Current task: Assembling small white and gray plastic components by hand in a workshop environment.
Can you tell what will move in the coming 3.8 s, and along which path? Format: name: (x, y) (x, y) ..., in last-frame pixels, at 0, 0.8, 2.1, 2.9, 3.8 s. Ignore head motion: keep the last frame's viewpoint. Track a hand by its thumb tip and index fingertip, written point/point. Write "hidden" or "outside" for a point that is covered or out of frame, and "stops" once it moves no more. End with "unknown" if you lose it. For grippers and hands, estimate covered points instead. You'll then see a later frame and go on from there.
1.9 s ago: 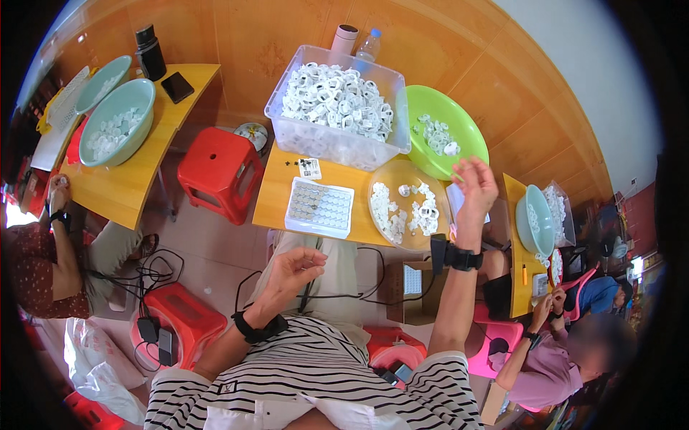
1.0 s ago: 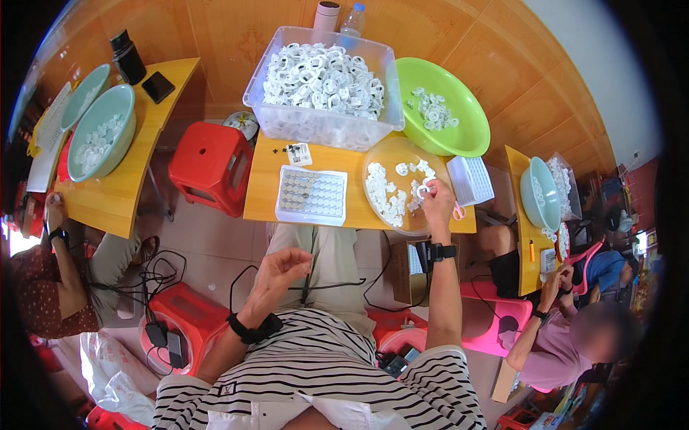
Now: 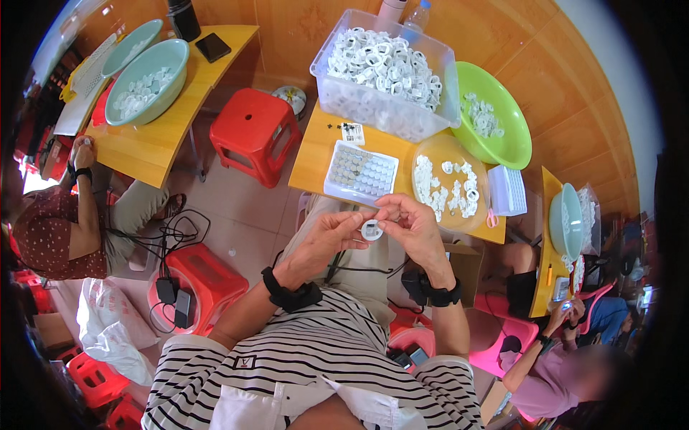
round white plastic housing: (371, 230) (341, 225) (346, 218) (349, 225) (348, 234)
left hand: (359, 218)/(373, 217) (331, 219)/(345, 216) (337, 216)/(348, 210) (342, 223)/(352, 217) (345, 226)/(355, 224)
right hand: (380, 223)/(378, 206) (361, 178)/(360, 173) (356, 223)/(356, 214) (360, 229)/(359, 221) (358, 237)/(352, 223)

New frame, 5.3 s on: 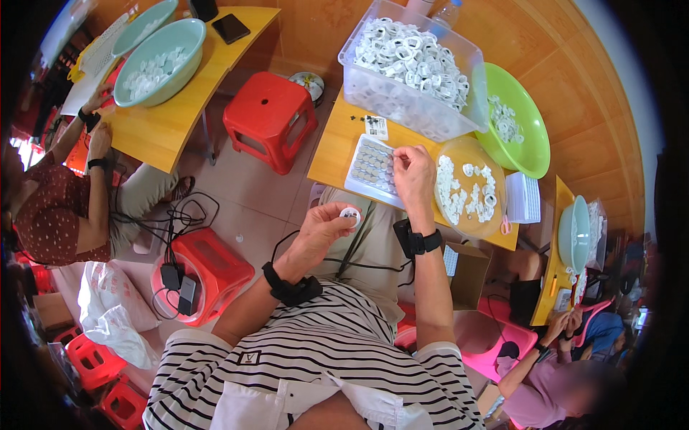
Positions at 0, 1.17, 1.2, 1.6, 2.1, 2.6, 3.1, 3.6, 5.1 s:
round white plastic housing: (350, 217) (370, 232) (370, 232) (366, 229) (368, 228) (368, 227) (377, 231) (372, 235) (364, 237)
left hand: (353, 219)/(357, 211) (363, 226)/(375, 222) (364, 226)/(375, 223) (363, 223)/(373, 219) (365, 223)/(375, 218) (366, 223)/(375, 218) (374, 227)/(385, 222) (364, 228)/(377, 227) (358, 230)/(369, 229)
right hand: (398, 158)/(398, 155) (378, 235)/(378, 230) (378, 235)/(378, 229) (374, 233)/(374, 226) (374, 231)/(375, 223) (369, 229)/(373, 225) (380, 230)/(385, 224) (448, 209)/(448, 206) (470, 208)/(468, 200)

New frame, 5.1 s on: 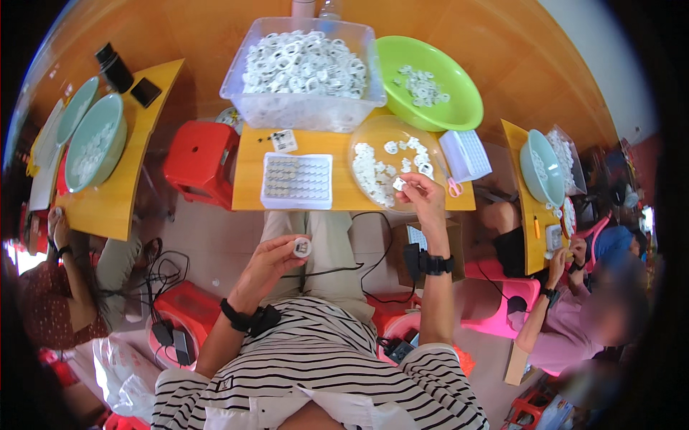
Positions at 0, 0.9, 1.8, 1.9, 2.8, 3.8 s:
round white plastic housing: (301, 247) (314, 252) (318, 251) (317, 251) (321, 244) (316, 237)
left hand: (291, 242)/(304, 238) (298, 243)/(313, 239) (305, 243)/(318, 239) (305, 243)/(318, 239) (312, 243)/(317, 236) (310, 250)/(310, 228)
right hand: (406, 185)/(401, 177) (317, 250)/(310, 244) (320, 247)/(314, 244) (320, 247)/(314, 244) (322, 246)/(322, 240) (319, 238)/(320, 229)

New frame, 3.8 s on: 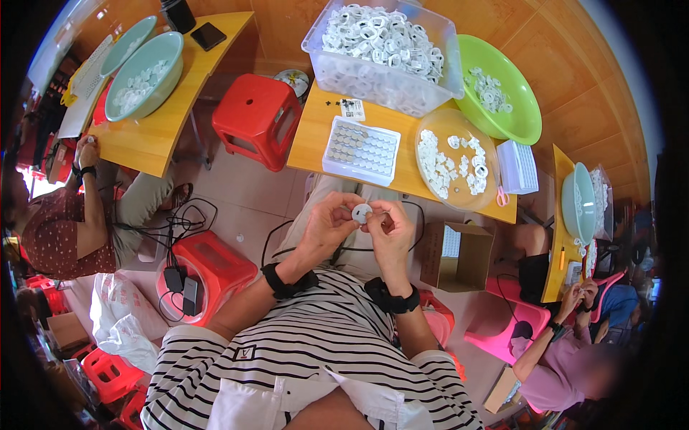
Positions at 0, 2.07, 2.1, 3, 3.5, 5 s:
round white plastic housing: (362, 213) (354, 216) (356, 216) (506, 123) stops
round white plastic housing: hidden hidden hidden (475, 172) (426, 199) (332, 193)
left hand: (357, 224)/(363, 201) (351, 213)/(353, 210) (350, 214)/(352, 211) (341, 211)/(344, 205) (361, 214)/(370, 207) (319, 187)/(331, 182)
right hand: (369, 213)/(372, 204) (364, 217)/(367, 212) (364, 219)/(367, 213) (475, 174)/(479, 168) (434, 199)/(433, 190) (353, 165)/(357, 162)

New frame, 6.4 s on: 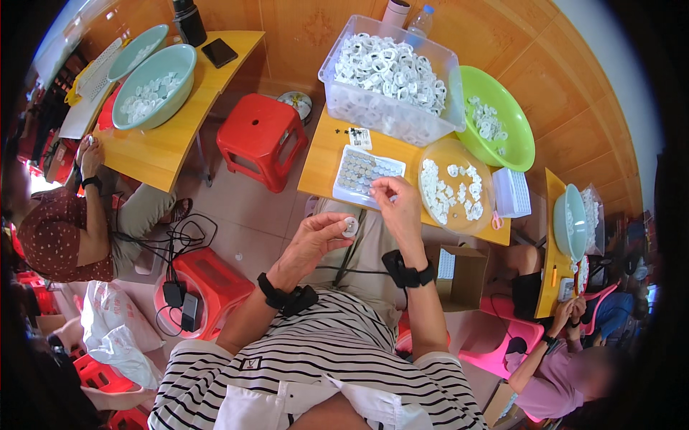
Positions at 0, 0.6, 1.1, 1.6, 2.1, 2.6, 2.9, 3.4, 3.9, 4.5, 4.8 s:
round white plastic housing: (350, 227) (346, 224) (347, 221) (348, 229) (350, 230) (360, 236) (362, 237) (349, 232) (351, 239) (354, 237) (352, 231)
small white plastic cover: hidden hidden hidden hidden hidden hidden hidden hidden hidden (469, 200) (413, 216)
left hand: (342, 223)/(351, 219) (336, 221)/(345, 216) (339, 216)/(349, 210) (342, 222)/(352, 219) (343, 220)/(355, 218) (351, 227)/(363, 226) (354, 230)/(365, 229) (340, 223)/(352, 222) (344, 230)/(354, 230) (345, 228)/(355, 228) (343, 221)/(356, 222)
right hand: (374, 190)/(376, 186) (367, 173)/(371, 172) (360, 223)/(359, 216) (358, 231)/(356, 222) (355, 230)/(355, 225) (363, 236)/(371, 231) (365, 235)/(371, 229) (459, 200)/(460, 198) (450, 202)/(452, 196) (465, 201)/(465, 196) (424, 217)/(422, 209)

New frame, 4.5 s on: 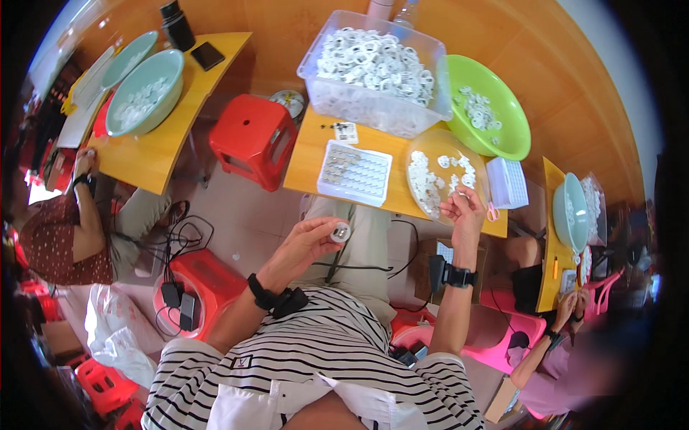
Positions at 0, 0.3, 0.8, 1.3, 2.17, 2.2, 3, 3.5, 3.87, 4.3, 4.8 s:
small white plastic cover: (461, 191) (400, 209) hidden hidden hidden hidden hidden hidden hidden hidden hidden
left hand: (330, 223)/(342, 223) (327, 216)/(341, 217) (330, 219)/(343, 218) (333, 222)/(346, 220) (341, 228)/(351, 225) (342, 229)/(351, 224) (342, 229)/(346, 220) (342, 235)/(347, 213) (338, 235)/(351, 216) (336, 229)/(343, 214) (343, 230)/(347, 218)
right hand: (456, 192)/(456, 188) (411, 210)/(409, 202) (346, 235)/(344, 225) (347, 232)/(346, 225) (355, 237)/(358, 227) (355, 238)/(358, 228) (348, 230)/(349, 226) (350, 227)/(355, 214) (349, 229)/(353, 215) (345, 228)/(351, 218) (352, 232)/(355, 226)

